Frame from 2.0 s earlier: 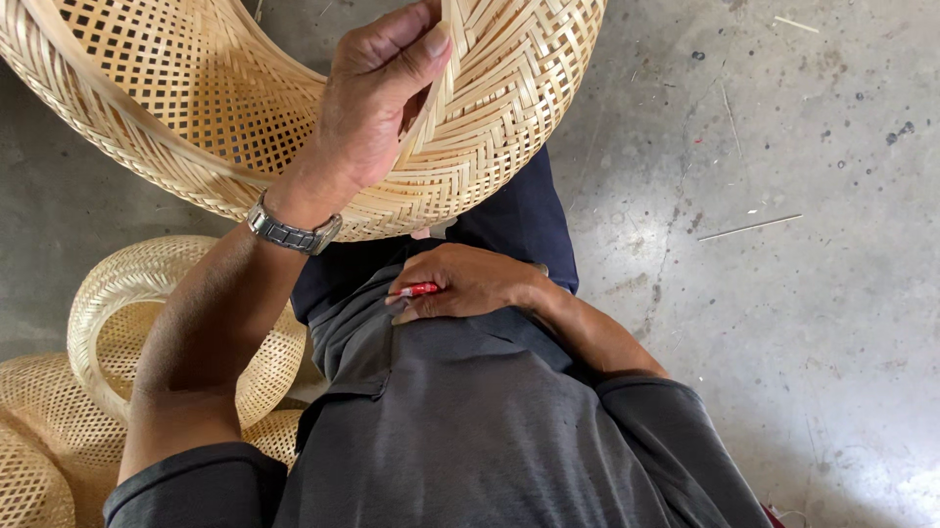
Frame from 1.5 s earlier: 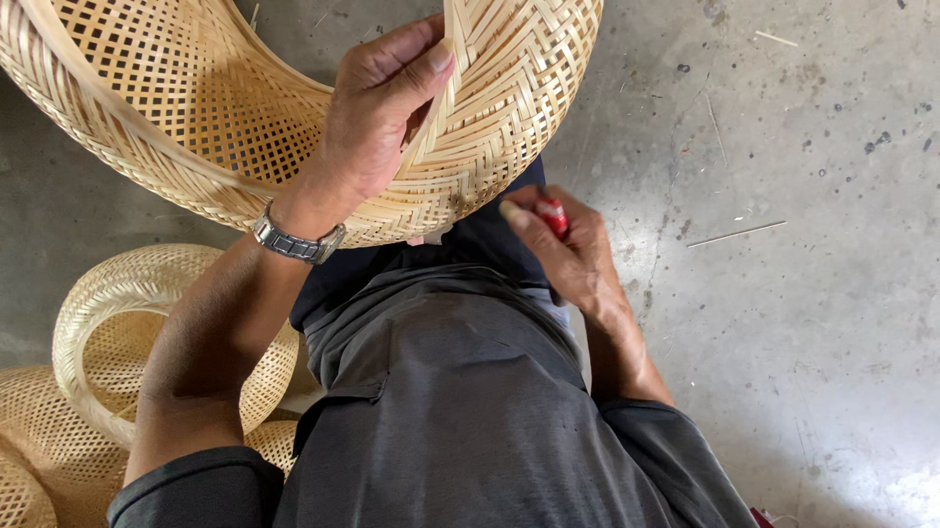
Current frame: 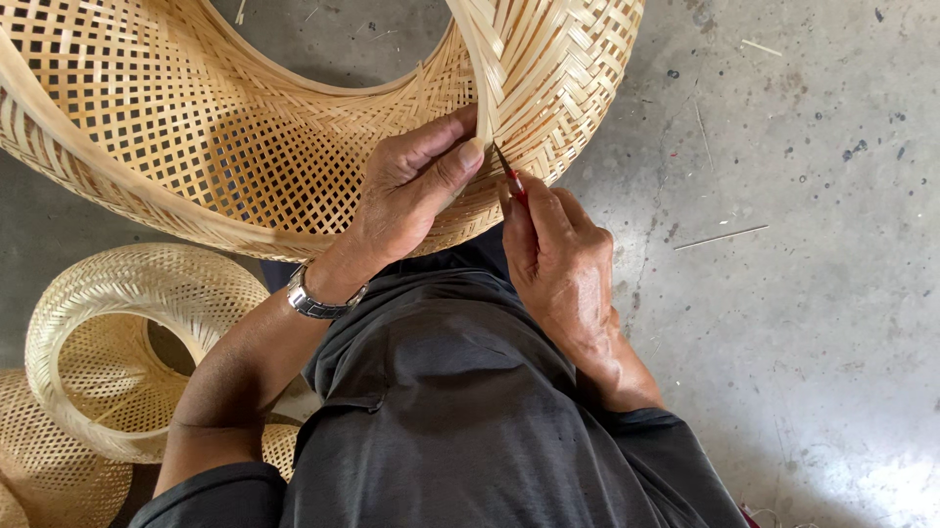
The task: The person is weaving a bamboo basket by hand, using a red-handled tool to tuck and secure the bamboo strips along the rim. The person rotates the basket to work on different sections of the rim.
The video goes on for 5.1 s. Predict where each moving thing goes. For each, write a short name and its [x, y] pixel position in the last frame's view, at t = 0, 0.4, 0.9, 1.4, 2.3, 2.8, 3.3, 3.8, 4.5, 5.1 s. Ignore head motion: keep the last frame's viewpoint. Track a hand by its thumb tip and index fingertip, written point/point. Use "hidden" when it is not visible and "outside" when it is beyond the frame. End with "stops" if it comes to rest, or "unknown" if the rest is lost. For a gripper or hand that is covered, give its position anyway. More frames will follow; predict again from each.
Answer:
large woven bamboo basket: [308, 132] [310, 130] [310, 131] [302, 133] [301, 126] [297, 122] [297, 120] stops
red-handled knife tool: [523, 202] [528, 199] [535, 200] [533, 206] [605, 199] [556, 180] [545, 158] [645, 130] [618, 113] [624, 108]
left hand: [472, 152]/[493, 113] [479, 148]/[496, 111] [481, 150]/[501, 114] [485, 153]/[506, 120] [487, 118]/[488, 110] [489, 112]/[469, 118] [482, 118]/[472, 113] [456, 88]/[487, 61] [491, 101]/[492, 59] [466, 65]/[455, 70]
right hand: [511, 203]/[517, 174] [520, 191]/[532, 169] [522, 198]/[533, 178] [523, 192]/[526, 180] [581, 177]/[600, 147] [508, 172]/[523, 104] [502, 158]/[511, 100] [612, 87]/[631, 80] [564, 121]/[622, 26] [567, 116]/[626, 24]

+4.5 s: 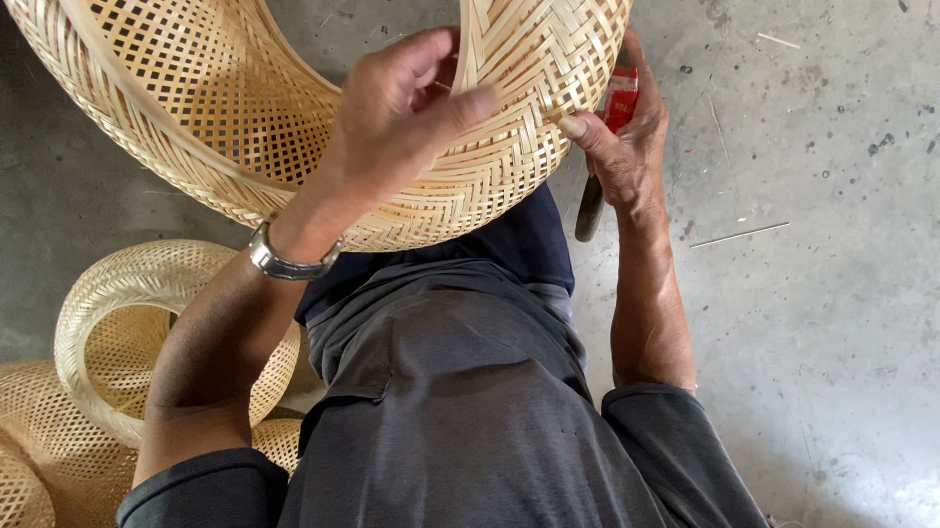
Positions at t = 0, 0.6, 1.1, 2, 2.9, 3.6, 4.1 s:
large woven bamboo basket: [301, 117] [299, 116] [330, 132] [88, 65] [191, 116] [216, 114] [221, 115]
red-handled knife tool: [617, 114] [623, 109] [612, 121] [557, 88] [536, 118] [546, 140] [500, 131]
left hand: [482, 100]/[487, 60] [460, 66]/[451, 72] unknown
right hand: [562, 122]/[620, 28] [565, 117]/[625, 26] [551, 127]/[612, 34] [519, 81]/[559, 7] [503, 106]/[513, 46] [514, 144]/[542, 76] [470, 149]/[491, 81]

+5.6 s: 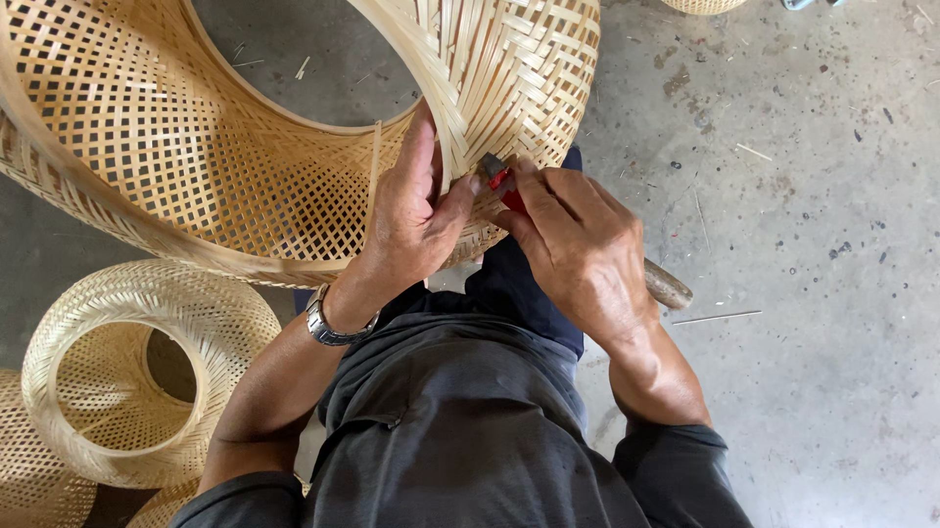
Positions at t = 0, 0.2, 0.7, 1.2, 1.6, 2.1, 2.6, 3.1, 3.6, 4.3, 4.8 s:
large woven bamboo basket: [294, 158] [294, 156] [286, 159] [293, 156] [345, 170] [369, 175] [362, 178] [357, 179] [356, 176] [357, 173] [372, 169]
red-handled knife tool: [526, 202] [524, 201] [540, 206] [541, 225] [600, 232] [591, 266] [579, 253] [575, 243] [591, 248] [573, 256] [612, 291]
left hand: [467, 177]/[437, 84] [463, 176]/[439, 89] [463, 180]/[459, 124] [483, 174]/[474, 126] [512, 226]/[533, 167] [527, 209]/[523, 196] [520, 212]/[516, 200] [520, 212]/[519, 172] [518, 207]/[513, 196] [522, 199]/[520, 187] [500, 174]/[515, 183]
right hand: [500, 220]/[518, 161] [497, 219]/[514, 164] [514, 220]/[539, 173] [526, 235]/[533, 193] [569, 231]/[595, 195] [572, 265]/[588, 230] [562, 252]/[577, 215] [553, 242]/[572, 204] [568, 243]/[589, 206] [547, 256]/[573, 215] [599, 265]/[592, 246]

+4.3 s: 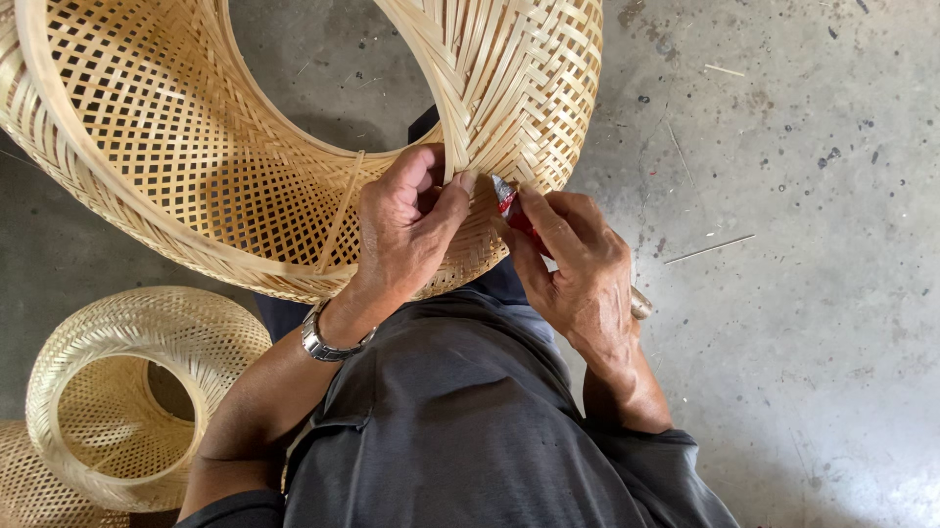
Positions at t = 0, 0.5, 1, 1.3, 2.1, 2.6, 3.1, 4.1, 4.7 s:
large woven bamboo basket: [288, 170] [301, 164] [314, 154] [314, 148] [290, 170] [285, 184] stops
red-handled knife tool: [529, 229] [578, 260] [590, 227] [596, 212] [606, 227] [577, 222] [546, 209] [573, 179] [549, 196]
left hand: [470, 174]/[466, 162] [439, 151]/[461, 159] [452, 116]/[468, 91] [444, 119]/[461, 92] [470, 175]/[465, 144] [461, 193]/[461, 154] [460, 196]/[462, 155] stops
right hand: [503, 232]/[521, 185] [560, 234]/[553, 215] [604, 202]/[582, 191] [591, 195]/[585, 166] [607, 214]/[602, 173] [550, 220]/[572, 176] [527, 221]/[540, 177] [538, 197]/[543, 152] [522, 215]/[528, 172]

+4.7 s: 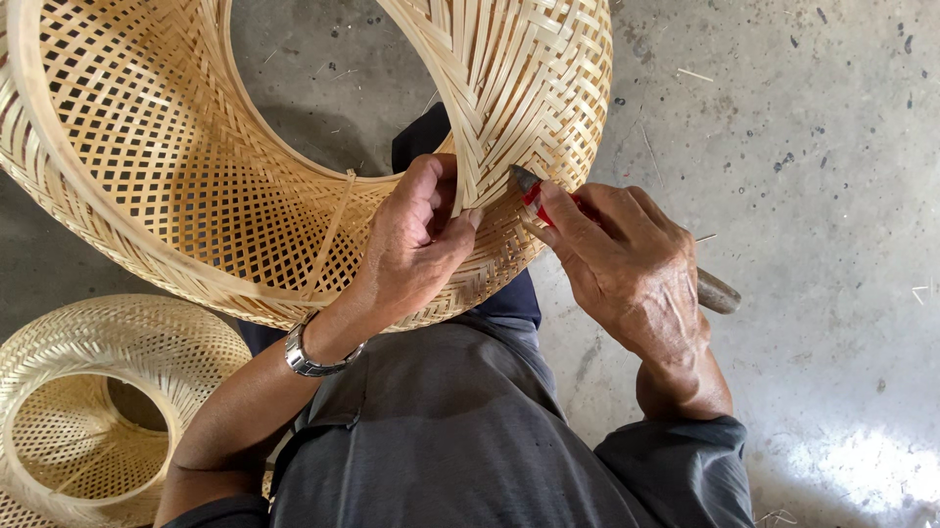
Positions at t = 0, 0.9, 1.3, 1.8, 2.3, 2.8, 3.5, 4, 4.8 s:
red-handled knife tool: [566, 216] [557, 211] [560, 205] [554, 214] [567, 201] [579, 189] [551, 207] [550, 197] [551, 192]
left hand: [474, 211]/[476, 176] [475, 208]/[479, 150] [475, 201]/[473, 167] [479, 186]/[469, 182] [479, 187]/[469, 182] [483, 189]/[473, 184] [482, 186]/[473, 180] [481, 180]/[473, 174] [480, 178]/[474, 172]
right hand: [536, 233]/[546, 191] [535, 225]/[542, 185] [535, 218]/[537, 182] [533, 228]/[539, 189] [537, 211]/[550, 173] [543, 207]/[552, 168] [528, 223]/[530, 182] [524, 221]/[526, 177] [534, 206]/[524, 168]

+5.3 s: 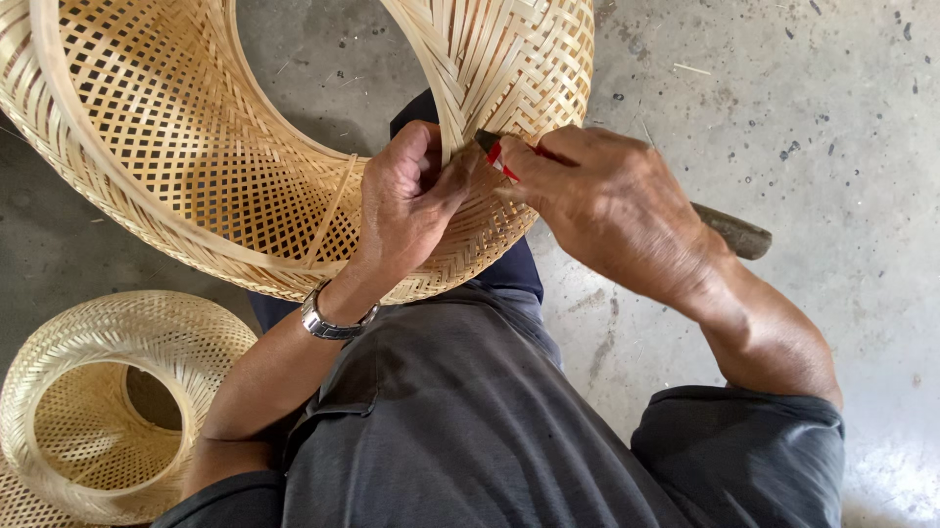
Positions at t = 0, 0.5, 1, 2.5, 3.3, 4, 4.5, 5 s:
large woven bamboo basket: [284, 170] [283, 168] [285, 169] [301, 158] [283, 137] [234, 136] [247, 134] [264, 138]
red-handled knife tool: [540, 163] [558, 177] [565, 184] [610, 154] [595, 139] [564, 130] [548, 145] [555, 185]
left hand: [471, 152]/[460, 157] [470, 154]/[466, 149] [473, 160]/[467, 147] [486, 161]/[448, 166] [450, 119]/[441, 49] [361, 30]/outside [426, 106]/[410, 8] [463, 158]/[420, 63]
right hand: [512, 193]/[511, 161] [529, 189]/[522, 157] [541, 197]/[528, 170] [586, 137]/[573, 117] [583, 131]/[558, 132] [521, 141]/[527, 88] [503, 163]/[508, 109] [571, 149]/[543, 131]

